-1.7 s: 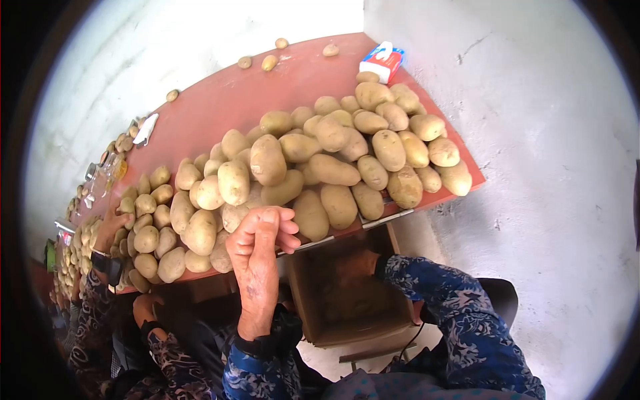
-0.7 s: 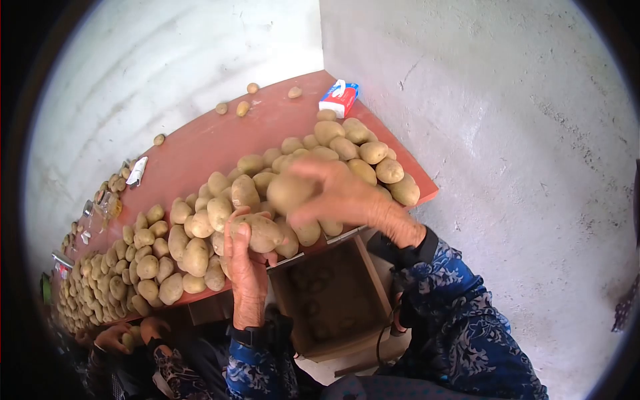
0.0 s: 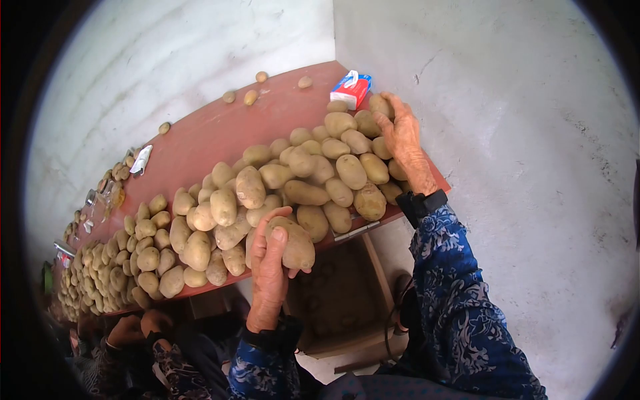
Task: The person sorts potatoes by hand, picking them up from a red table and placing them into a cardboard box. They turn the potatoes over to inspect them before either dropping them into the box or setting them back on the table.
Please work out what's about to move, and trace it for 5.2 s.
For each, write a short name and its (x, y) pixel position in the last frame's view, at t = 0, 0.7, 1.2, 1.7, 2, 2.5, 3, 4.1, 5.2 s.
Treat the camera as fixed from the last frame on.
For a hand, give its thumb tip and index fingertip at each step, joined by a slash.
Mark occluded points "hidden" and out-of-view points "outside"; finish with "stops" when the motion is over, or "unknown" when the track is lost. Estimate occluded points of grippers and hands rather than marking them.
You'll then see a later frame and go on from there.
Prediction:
oval tan potato: (379, 107) (367, 123) (385, 146) stops
large oval tan potato: (291, 243) (307, 244) (280, 233) (283, 235) (278, 219) (320, 130) (317, 144) (314, 137) (314, 137)
left hand: (276, 224)/(289, 209) (300, 224)/(306, 213) (256, 216)/(275, 203) (261, 217)/(280, 203) (267, 213)/(278, 192) (267, 221)/(265, 197) (237, 224)/(247, 207) (200, 233)/(217, 219) (318, 295)/(315, 295)
right hand: (378, 116)/(386, 95) (372, 125)/(377, 104) (306, 175)/(294, 137) (397, 98)/(403, 84) (301, 224)/(275, 194) (321, 150)/(314, 114) (314, 152)/(317, 133) (299, 300)/(298, 294) (382, 261)/(381, 260)

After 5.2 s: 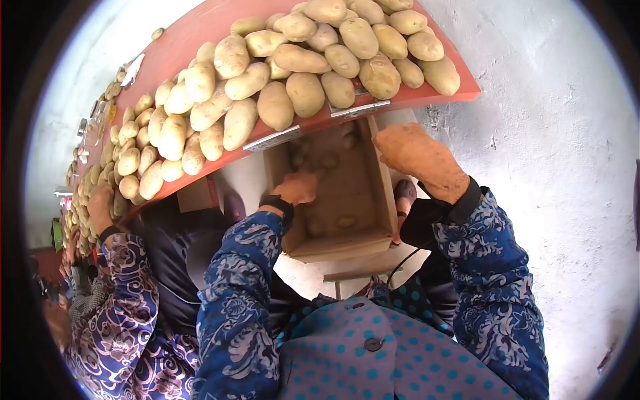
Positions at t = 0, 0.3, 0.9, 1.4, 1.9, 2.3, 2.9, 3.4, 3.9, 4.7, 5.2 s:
left hand: (312, 190)/(308, 189) (322, 203)/(326, 199) (325, 185)/(324, 180) (331, 158)/(332, 148) (333, 173)/(334, 165) (320, 163)/(320, 148) (310, 158)/(308, 147) (330, 172)/(328, 165) (318, 153)/(315, 150) (321, 169)/(319, 160) (338, 185)/(335, 176)
right hand: (389, 150)/(387, 150) (388, 140)/(386, 140) (392, 148)/(390, 146) (393, 159)/(391, 147) (385, 162)/(383, 153) (380, 163)/(377, 158) (377, 163)/(374, 157) (370, 167)/(368, 160) (374, 160)/(372, 155) (371, 165)/(369, 161) (363, 163)/(361, 162)

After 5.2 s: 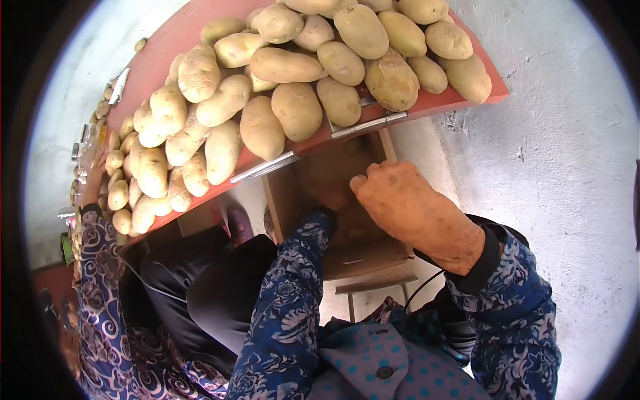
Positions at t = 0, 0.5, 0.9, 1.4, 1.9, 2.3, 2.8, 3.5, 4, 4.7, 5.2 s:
long tan potato: hidden (355, 209) (379, 248) (274, 135) (258, 93) (216, 35) (241, 15) (230, 21) stops
round yellowish potato: hidden (329, 221) (315, 277) (249, 237) (263, 196) (267, 190) (261, 196) (241, 196) (206, 198) (120, 97) (158, 55)
left hand: (348, 193)/(344, 183) (351, 215)/(353, 204) (359, 301)/(393, 246) (174, 216)/(296, 119) (191, 136)/(273, 125) (207, 126)/(281, 130) (185, 134)/(264, 132) (162, 143)/(224, 139) (150, 139)/(203, 116) (141, 145)/(190, 116) (151, 153)/(188, 130)
right hand: (376, 196)/(374, 195) (383, 191)/(383, 186) (386, 201)/(380, 184) (338, 117)/(332, 121) (242, 187)/(255, 39) (195, 104)/(190, 5) (242, 15)/(229, 6) (208, 10)/outside (178, 271)/(117, 233) (107, 136)/(84, 92) (148, 78)/(141, 48)

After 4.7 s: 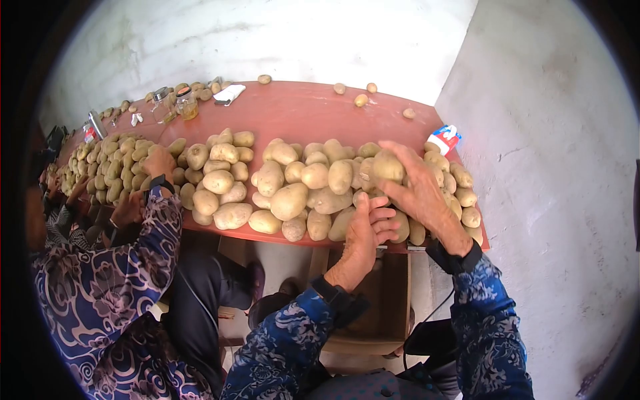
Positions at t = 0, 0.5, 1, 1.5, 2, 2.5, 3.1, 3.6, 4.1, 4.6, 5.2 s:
round yellowish potato: (387, 168) (359, 142) (359, 151) (355, 151) (354, 151) (352, 151) (352, 151) (358, 151) stops
left hand: (361, 192)/(387, 202) (352, 199)/(375, 205) (355, 197)/(378, 205) (358, 195)/(380, 205) (364, 198)/(383, 207) (364, 199)/(384, 208) (366, 200)/(384, 209) (363, 203)/(380, 209) (391, 215)/(401, 224) (415, 227)/(416, 237) (417, 305)/(416, 310)
right hand: (386, 182)/(385, 145) (354, 152)/(359, 129) (360, 154)/(368, 144) (358, 155)/(366, 143) (359, 154)/(360, 145) (357, 148)/(361, 144) (351, 151)/(354, 137) (395, 217)/(394, 208) (429, 239)/(431, 233) (458, 246)/(452, 243) (489, 249)/(477, 247)

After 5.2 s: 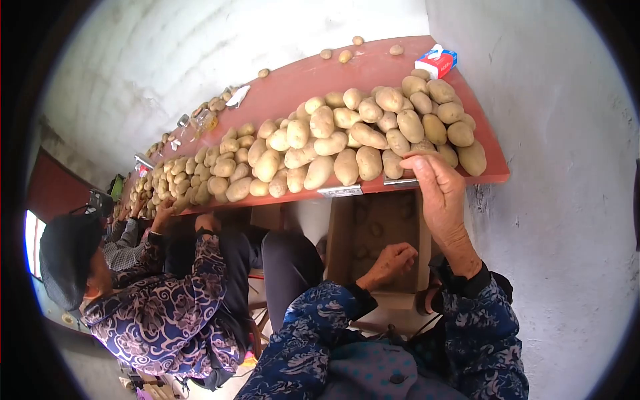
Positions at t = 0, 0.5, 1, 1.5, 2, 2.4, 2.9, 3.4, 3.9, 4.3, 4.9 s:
left hand: (412, 248)/(416, 254) (419, 272)/(417, 279) (415, 285)/(411, 283) (414, 292)/(411, 289) (416, 292)/(414, 290) (384, 245)/(383, 241) (381, 237)/(382, 224) (375, 239)/(378, 230) (391, 229)/(387, 222) (378, 256)/(381, 250) (386, 264)/(388, 254)
right hand: (419, 160)/(410, 162) (457, 162)/(437, 165) (438, 154)/(420, 154) (423, 135)/(410, 136) (396, 134)/(388, 132) (402, 134)/(399, 138) (409, 152)/(413, 167) (393, 168)/(401, 175) (387, 172)/(395, 176) (387, 178)/(397, 182) (381, 188)/(391, 188)

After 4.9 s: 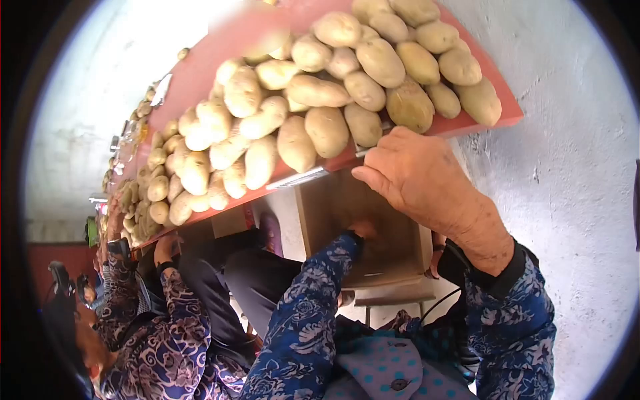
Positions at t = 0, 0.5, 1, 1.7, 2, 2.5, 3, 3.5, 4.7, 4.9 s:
small oval tan potato: hidden (391, 232) (302, 220) (276, 181) (257, 202) (158, 175) (157, 122) (189, 105) (193, 102) (193, 102)
small pale potato: hidden (384, 253) (295, 259) (296, 256) (283, 261) (181, 228) hidden hidden hidden hidden
left hand: (379, 230)/(378, 217) (395, 249)/(397, 219) (250, 264)/(281, 191) (270, 227)/(293, 210) (260, 224)/(266, 198) (165, 193)/(162, 168) (162, 135)/(155, 129) (190, 110)/(182, 114) (191, 106)/(189, 107) (185, 101)/(182, 104)
right hand: (363, 175)/(379, 171) (362, 182)/(380, 177) (320, 260)/(304, 204) (286, 201)/(282, 165) (279, 232)/(268, 197) (285, 227)/(280, 211) (304, 234)/(309, 224) (323, 222)/(325, 218) (334, 216)/(335, 212) (337, 216)/(336, 212)

